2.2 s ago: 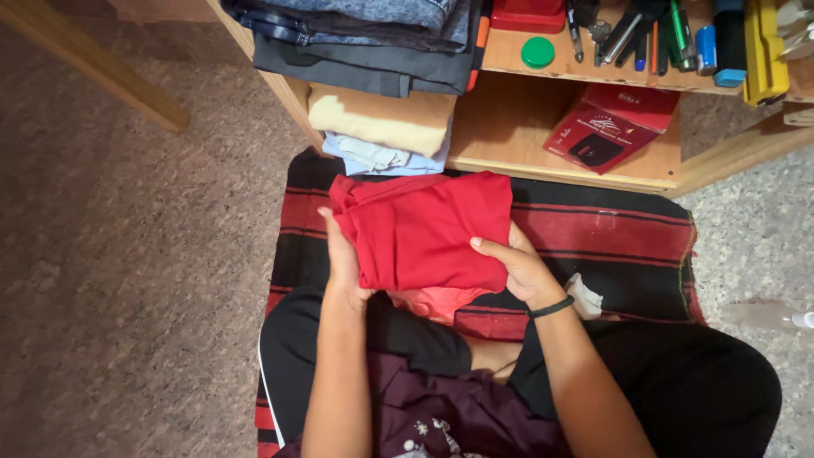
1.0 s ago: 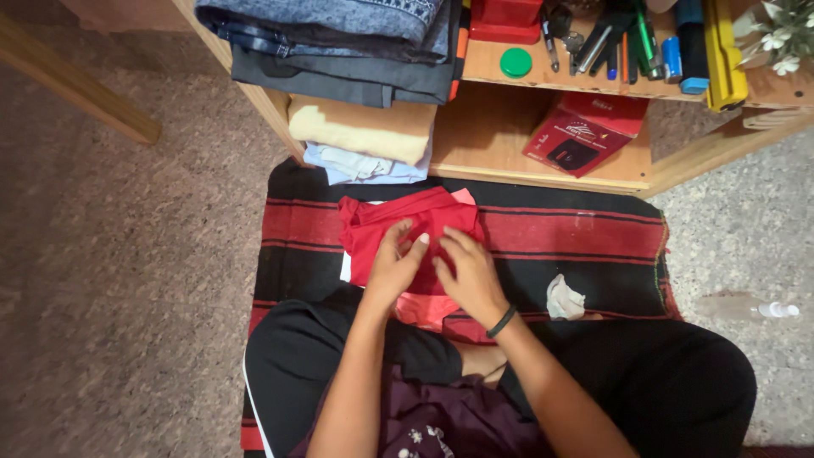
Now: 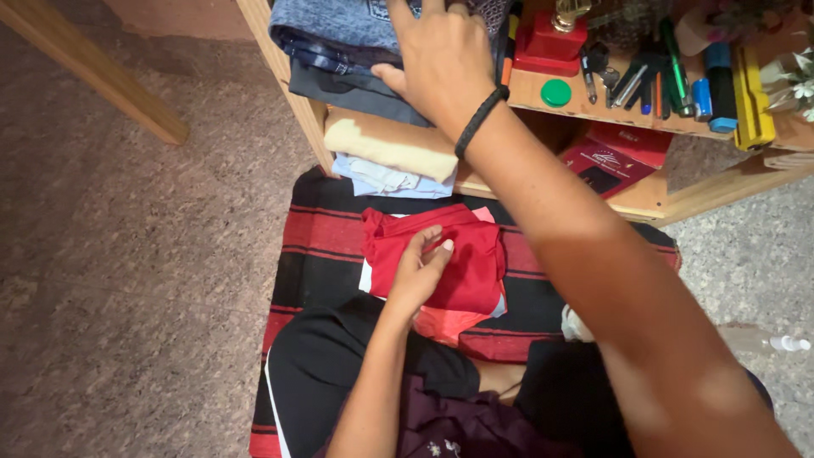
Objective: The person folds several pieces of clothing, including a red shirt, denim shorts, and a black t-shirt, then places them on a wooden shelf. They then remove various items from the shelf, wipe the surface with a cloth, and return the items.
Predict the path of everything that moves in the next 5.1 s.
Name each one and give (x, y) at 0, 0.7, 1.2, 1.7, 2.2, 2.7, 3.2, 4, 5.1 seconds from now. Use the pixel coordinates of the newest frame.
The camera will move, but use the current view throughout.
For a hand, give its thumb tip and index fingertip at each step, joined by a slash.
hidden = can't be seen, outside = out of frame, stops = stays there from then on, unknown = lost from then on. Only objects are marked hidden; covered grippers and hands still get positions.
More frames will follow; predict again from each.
blue denim shorts: (350, 28) (353, 33) (357, 33) (367, 33) (379, 53) (399, 133) (385, 238) (460, 286) (447, 262)
left hand: (449, 246)/(439, 228) (444, 244)/(436, 227) (444, 245)/(436, 227) (440, 244)/(433, 227) (412, 229)/(412, 208) (370, 222)/(375, 207) (380, 251)/(401, 233) (423, 257)/(453, 250) (398, 247)/(377, 220)
right hand: (382, 67)/outside (398, 66)/outside (419, 55)/(411, 3) (425, 51)/(413, 6) (453, 60)/(421, 19) (467, 202)/(424, 170) (398, 351)/(384, 330) (540, 255)/(523, 231) (510, 267)/(522, 253)

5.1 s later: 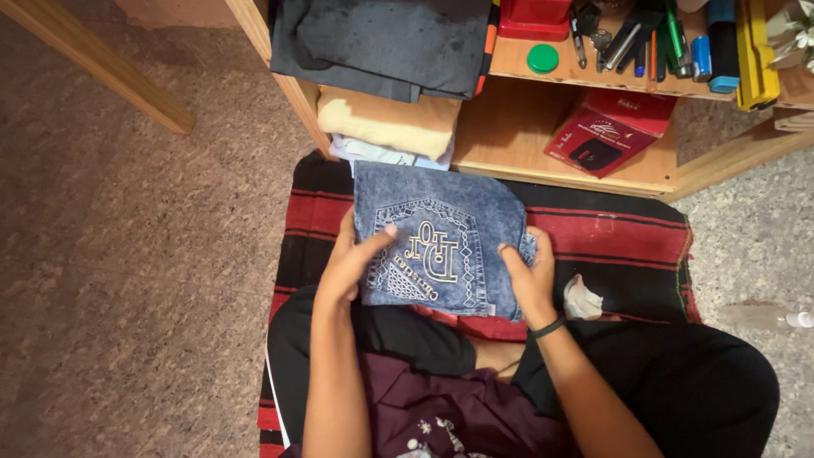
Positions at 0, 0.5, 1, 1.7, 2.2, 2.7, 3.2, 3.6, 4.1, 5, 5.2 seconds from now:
blue denim shorts: (439, 242) (411, 249) stops
grey printed t-shirt: (379, 46) (379, 46) (379, 46) (379, 46) (347, 46) (345, 48) (354, 37) (363, 26) (344, 131) (348, 216) (395, 251)
left hand: (384, 228)/(366, 202) (392, 252)/(366, 221) (422, 264)/(387, 227) (434, 264)/(404, 227) (436, 262)/(406, 227) (437, 261)/(408, 226) (437, 263)/(407, 227) (406, 218)/(406, 197) (375, 223)/(381, 191) (268, 219)/(292, 192) (301, 225)/(333, 200)
right hand: (504, 246)/(517, 231) (457, 273)/(478, 249) (452, 283)/(489, 270) (368, 94)/(355, 2) (351, 35)/outside (363, 16)/outside (406, 10)/(407, 8) (369, 57)/(382, 36) (315, 241)/(314, 181) (516, 213)/(461, 199) (515, 243)/(469, 222)

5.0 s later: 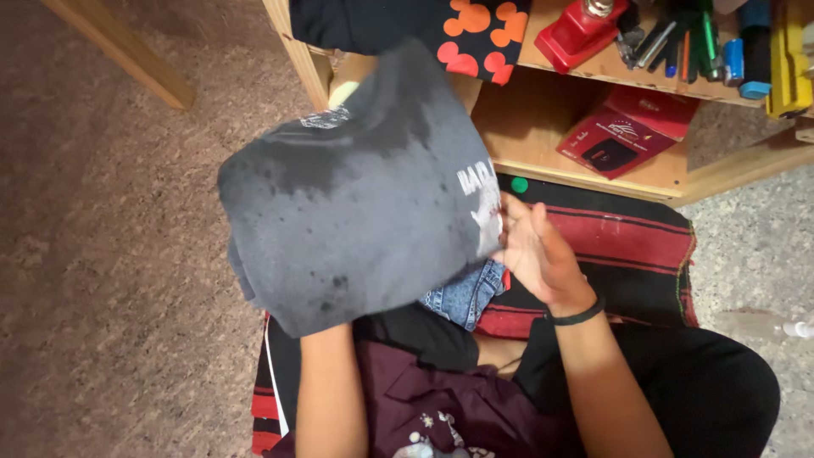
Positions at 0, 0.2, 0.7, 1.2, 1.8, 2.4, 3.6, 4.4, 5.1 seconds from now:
grey printed t-shirt: (362, 204) (410, 241) (435, 234) (438, 242) (431, 240) stops
black Mickey Mouse t-shirt: (413, 28) (413, 28) (413, 28) (413, 28) (413, 28) (370, 18) hidden (348, 219) (419, 260)
left hand: (282, 203)/(305, 177) (317, 210)/(348, 186) (332, 191)/(364, 183) (391, 222)/(371, 189) (427, 242)/(416, 207) (436, 241)/(417, 208) (415, 206)/(405, 187) (356, 198)/(377, 181) (361, 234)/(391, 230)
right hand: (543, 206)/(482, 190) (539, 237)/(487, 213) (499, 254)/(498, 223) (481, 252)/(496, 223) (463, 158)/(470, 124) (432, 63)/outside unknown

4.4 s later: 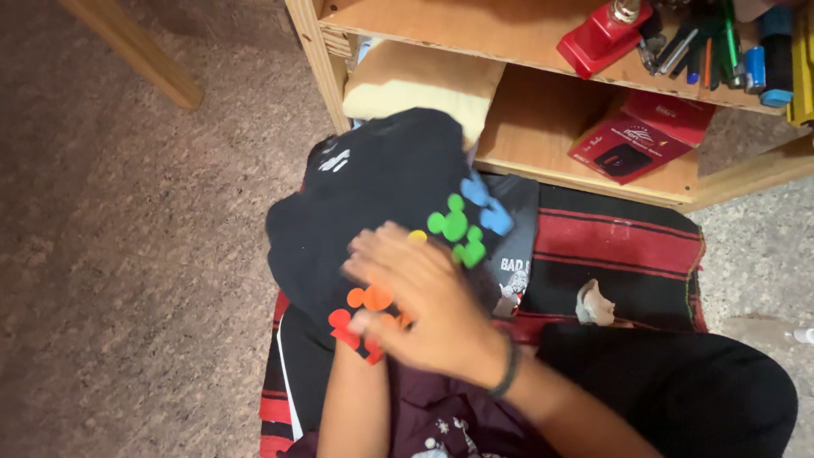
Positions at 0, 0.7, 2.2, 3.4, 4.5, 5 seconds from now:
blue denim shorts: (385, 208) (385, 208) (484, 335) hidden hidden hidden
grey printed t-shirt: (511, 254) (511, 254) (531, 260) (477, 241) stops
black Mickey Mouse t-shirt: (388, 223) (444, 264) (443, 236) (401, 213) stops
left hand: (380, 200)/(402, 185) (384, 236)/(413, 234) (404, 223)/(387, 224) (439, 242)/(401, 189) (458, 271)/(420, 202) (454, 251)/(421, 200)
right hand: (371, 311)/(366, 254) (529, 270)/(532, 209) (521, 240)/(492, 242) (519, 218)/(518, 206) (474, 262)/(477, 237) (623, 38)/outside

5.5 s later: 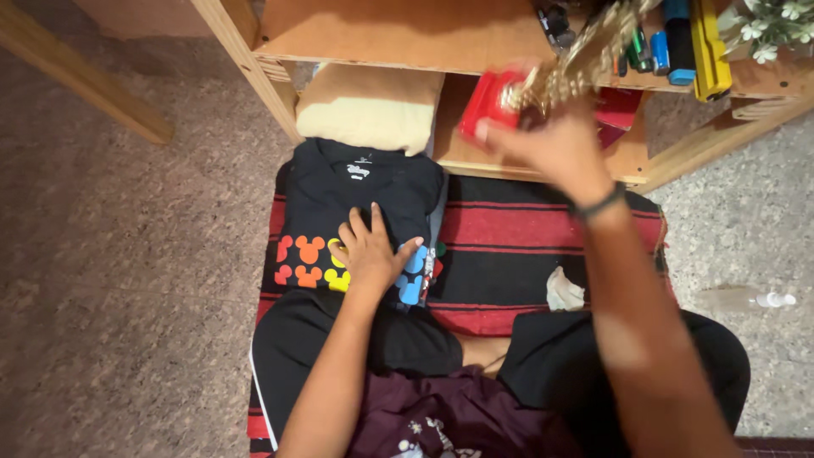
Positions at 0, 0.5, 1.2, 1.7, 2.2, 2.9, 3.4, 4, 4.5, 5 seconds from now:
gold trophy with red base: (534, 89) (463, 246) stops
round jar with grey lid: outside outside outside hidden hidden (516, 190) (476, 198) stops
yellow utility knife: (710, 51) (710, 51) (710, 51) (710, 51) (710, 51) (710, 51) (710, 51) (710, 51) (721, 58) (728, 171)
right hand: (483, 132)/(508, 74) (461, 267)/(458, 232) (538, 113)/(539, 93) unknown

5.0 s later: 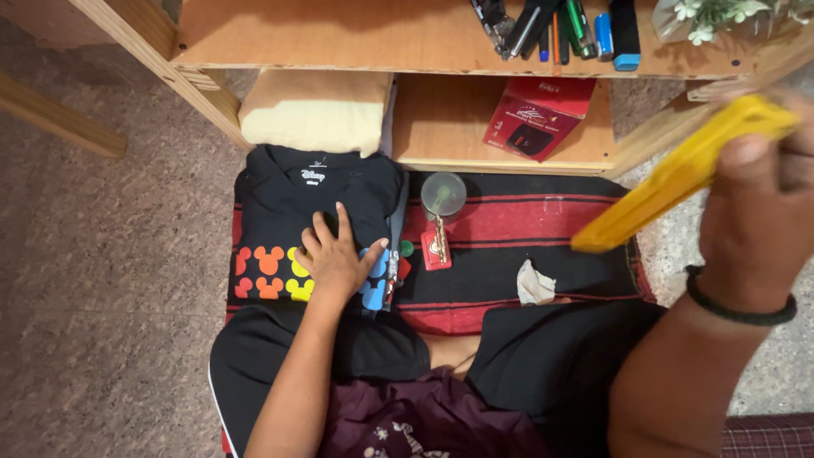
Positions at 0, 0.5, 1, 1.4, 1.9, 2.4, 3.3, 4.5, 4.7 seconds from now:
yellow utility knife: (680, 173) (495, 257) (475, 266) stops
blue and black highlighter: (625, 33) (625, 33) (625, 33) (625, 33) (631, 43) (702, 102) (458, 261) stops
bunch of pens: (535, 29) (535, 29) (535, 29) (535, 29) (535, 29) (535, 29) (535, 29) (512, 11) (509, 8)
right hand: (733, 131)/(717, 108) (490, 220)/(489, 216) (506, 177)/(510, 174) (610, 110)/(666, 54) (615, 97)/(644, 76) (744, 100)/(744, 93) (458, 231)/(469, 226) (490, 2)/outside (498, 10)/outside

